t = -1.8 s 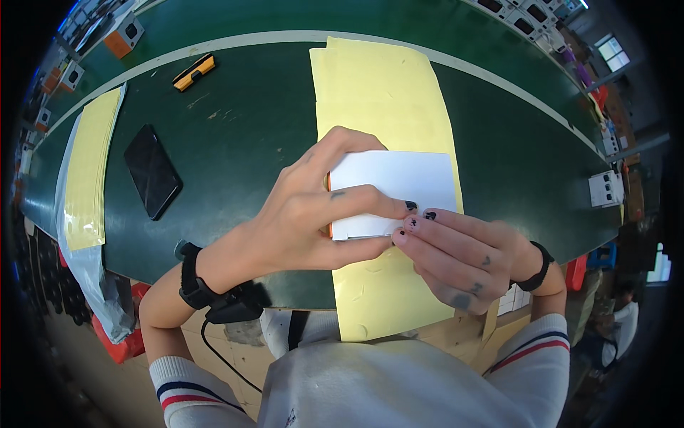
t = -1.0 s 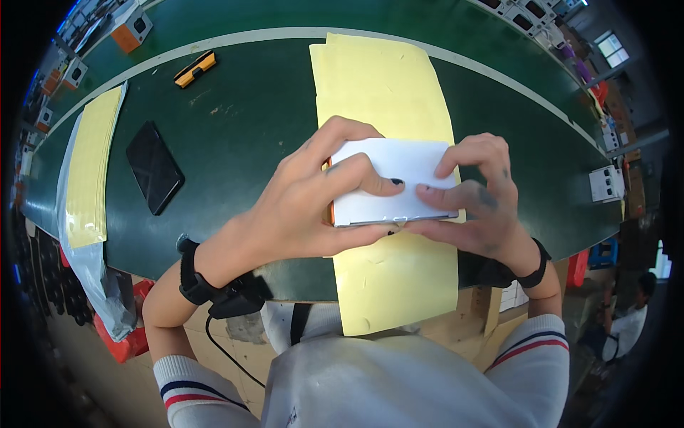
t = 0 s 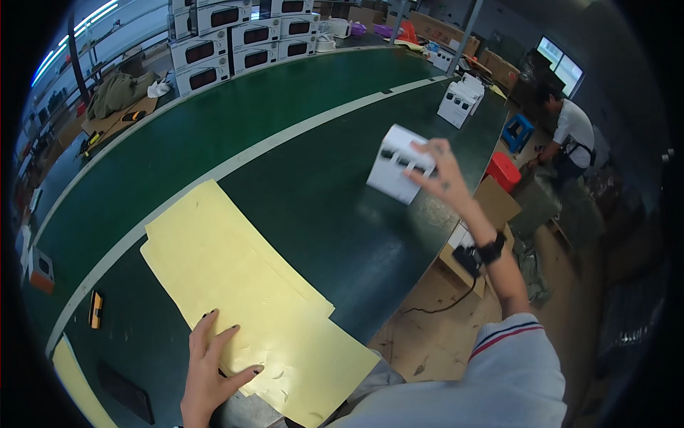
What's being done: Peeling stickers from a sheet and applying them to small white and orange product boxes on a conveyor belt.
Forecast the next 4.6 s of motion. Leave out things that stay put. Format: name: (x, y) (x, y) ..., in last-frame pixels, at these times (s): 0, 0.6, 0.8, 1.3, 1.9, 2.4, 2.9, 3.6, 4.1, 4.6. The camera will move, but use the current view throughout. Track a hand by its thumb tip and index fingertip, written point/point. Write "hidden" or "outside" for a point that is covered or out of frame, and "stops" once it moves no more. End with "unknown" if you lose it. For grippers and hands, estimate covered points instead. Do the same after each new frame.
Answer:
small white and orange box: (402, 164) (455, 109) stops
yellow sticker sheet: (273, 342) (273, 342) (273, 342) (239, 314) (239, 307) (227, 309) (254, 333) (259, 335) (264, 331) (260, 323)
left hand: (258, 375)/(234, 333) (238, 353)/(188, 308) (223, 342)/(180, 302) (199, 327)/(173, 309) (191, 313)/(162, 290) (187, 316)/(183, 299) (212, 336)/(207, 319) (211, 338)/(203, 325) (213, 334)/(205, 321) (202, 331)/(198, 317)
right hand: (409, 176)/(415, 145) (380, 159)/(383, 131) (295, 251)/(291, 211) (229, 301)/(203, 246) (232, 278)/(218, 248) (217, 279)/(189, 244) (221, 326)/(212, 318) (218, 322)/(210, 319) (215, 324)/(213, 315) (210, 313)/(204, 303)

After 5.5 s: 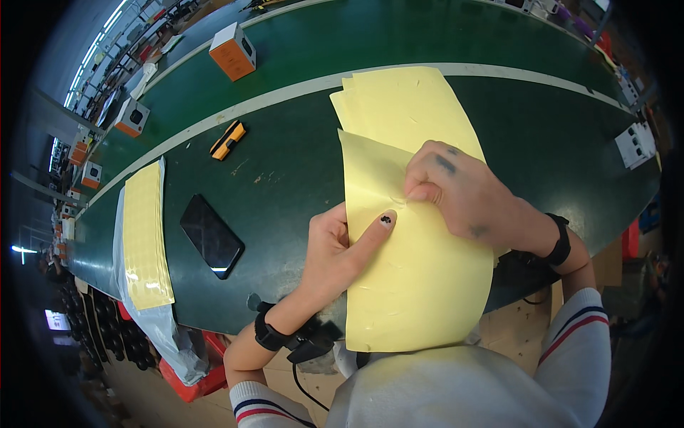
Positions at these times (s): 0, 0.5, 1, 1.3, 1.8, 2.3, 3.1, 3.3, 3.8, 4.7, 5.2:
small white and orange box: (233, 51) (233, 51) (233, 51) (257, 24) (330, 60) (401, 287) (394, 297) (393, 300) (388, 304) (559, 179) (596, 198)
yellow sticker sheet: (417, 241) (410, 233) (399, 238) stops
clear round sticker: (401, 200) (431, 151) (396, 169) (414, 175) (430, 124) (403, 202) (383, 232) (386, 249) (389, 265) hidden hidden
left hand: (390, 219)/(394, 208) (392, 208)/(392, 191) (236, 57)/(206, 41) (275, 37)/(242, 31) (301, 117)/(283, 84) (385, 323)/(410, 282) (373, 331)/(395, 299) (372, 333)/(395, 300) (378, 338)/(374, 275) (372, 268)/(377, 213) (383, 263)/(395, 227)
right hand: (420, 197)/(419, 188) (433, 145)/(437, 146) (408, 157)/(406, 169) (416, 159)/(410, 171) (448, 105)/(435, 111) (437, 193)/(438, 192) (418, 228)/(412, 227) (414, 252)/(414, 244) (442, 327)/(437, 313) (550, 205)/(574, 154) (633, 198)/(634, 176)

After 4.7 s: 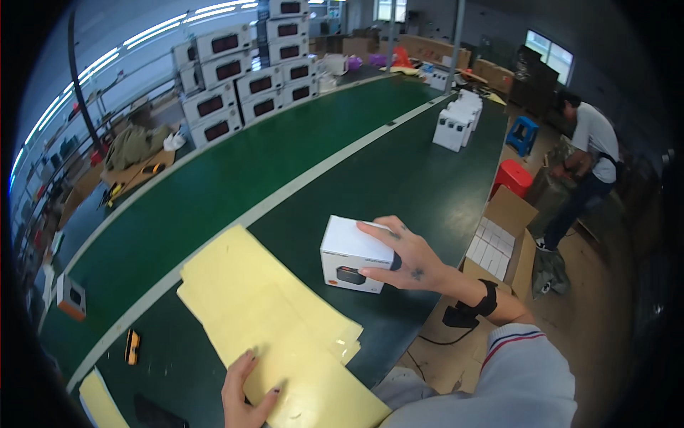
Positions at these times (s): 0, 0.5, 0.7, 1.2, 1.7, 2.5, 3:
small white and orange box: (358, 254) (419, 226) (413, 224) (453, 136) (434, 137) stops
yellow sticker sheet: (289, 369) (289, 369) (289, 369) (289, 369) (289, 365) (278, 355) (273, 358)
left hand: (275, 390)/(251, 355) (276, 384)/(269, 358) (277, 382)/(269, 358) (276, 379)/(272, 360) (260, 368)/(220, 352) (244, 352)/(240, 340) (250, 357)/(246, 351)
right hand: (367, 273)/(362, 224) (456, 190)/(443, 175) (409, 238)/(406, 207) (458, 156)/(455, 134) (303, 315)/(281, 282) (255, 315)/(237, 290) (258, 347)/(251, 336)

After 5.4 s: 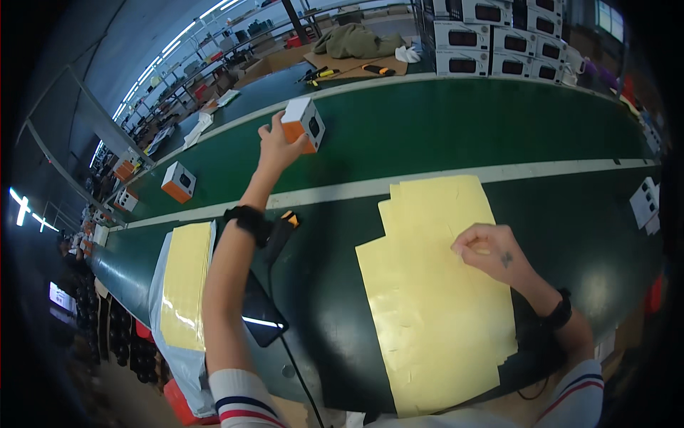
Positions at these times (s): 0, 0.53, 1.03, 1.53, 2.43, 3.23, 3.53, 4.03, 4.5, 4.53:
small white and orange box: (302, 125) (321, 142) (428, 358) (420, 359) stops
clear round sticker: (454, 251) (468, 234) (460, 287) (436, 323) (419, 336) (426, 318) (412, 304) (420, 331) hidden hidden
left hand: (305, 143)/(281, 116) (314, 152)/(302, 134) (395, 391)/(406, 367) (415, 338)/(417, 337) (394, 346)/(399, 344) (377, 355)/(381, 324) (406, 395)/(402, 335) (408, 389)/(385, 336) (409, 389)/(388, 327) (409, 388)/(390, 326)
right hand: (459, 251)/(458, 247) (475, 232)/(473, 230) (470, 286)/(468, 275) (450, 324)/(455, 320) (432, 347)/(437, 332) (434, 320)/(433, 317) (432, 310)/(428, 303) (433, 327)/(425, 324) (447, 409)/(419, 381) (449, 418)/(418, 391)

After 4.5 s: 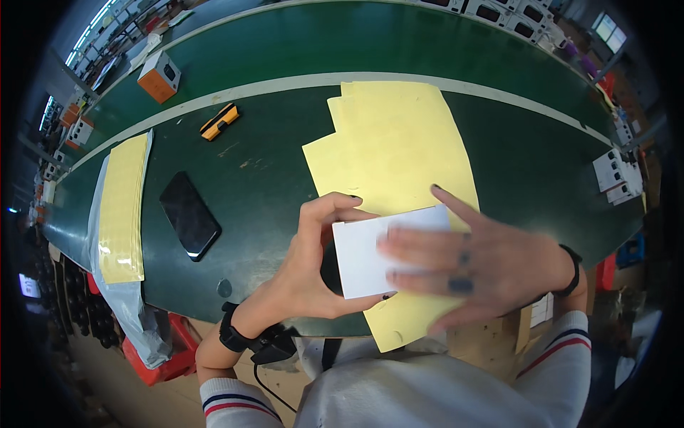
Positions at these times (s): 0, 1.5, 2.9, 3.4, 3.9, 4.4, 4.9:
small white and orange box: (391, 253) (573, 185) hidden hidden hidden hidden hidden
small white and orange box: (159, 77) (159, 77) (202, 57) (248, 53) (271, 114) stops
yellow sticker sheet: (395, 239) (395, 239) (395, 239) (395, 239) (395, 239) (408, 227) (416, 248)
left hand: (381, 293)/(357, 201) (355, 273)/(367, 228) (383, 255)/(394, 213) (384, 250)/(397, 215) (368, 248)/(385, 221) (376, 230)/(348, 166) (366, 204)/(370, 190)
right hand: (436, 329)/(399, 289) (569, 187)/(584, 168) (193, 73)/(194, 50) (230, 47)/(233, 32) (303, 103)/(289, 80) (414, 166)/(422, 129) (432, 154)/(438, 136)

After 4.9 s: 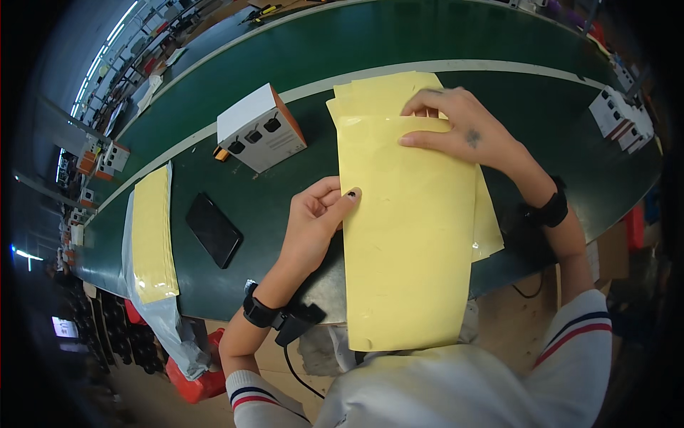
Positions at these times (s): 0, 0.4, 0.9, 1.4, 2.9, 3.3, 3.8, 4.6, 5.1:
small white and orange box: (261, 128) (261, 128) (261, 128) (261, 128) (260, 130) (272, 149) (345, 200) stops
yellow sticker sheet: (406, 230) (399, 237) (392, 239) (390, 233) (379, 240) stops
clear round sticker: hidden (361, 198) (357, 199) (357, 178) (363, 150) (359, 160) (373, 211) (361, 224) hidden
left hand: (355, 196)/(361, 183) (359, 206)/(359, 196) (355, 208)/(356, 204) (351, 203)/(351, 194) (261, 148)/(258, 118) (274, 166)/(271, 136) (350, 238)/(351, 215) (348, 229)/(328, 217) (346, 230)/(327, 217)
right hand: (408, 135)/(414, 116) (377, 205)/(381, 190) (373, 201)/(370, 193) (368, 180)/(370, 173) (372, 128)/(367, 141) (369, 135)/(363, 144) (404, 241)/(384, 223) (397, 251)/(385, 245) (364, 235)/(344, 231)

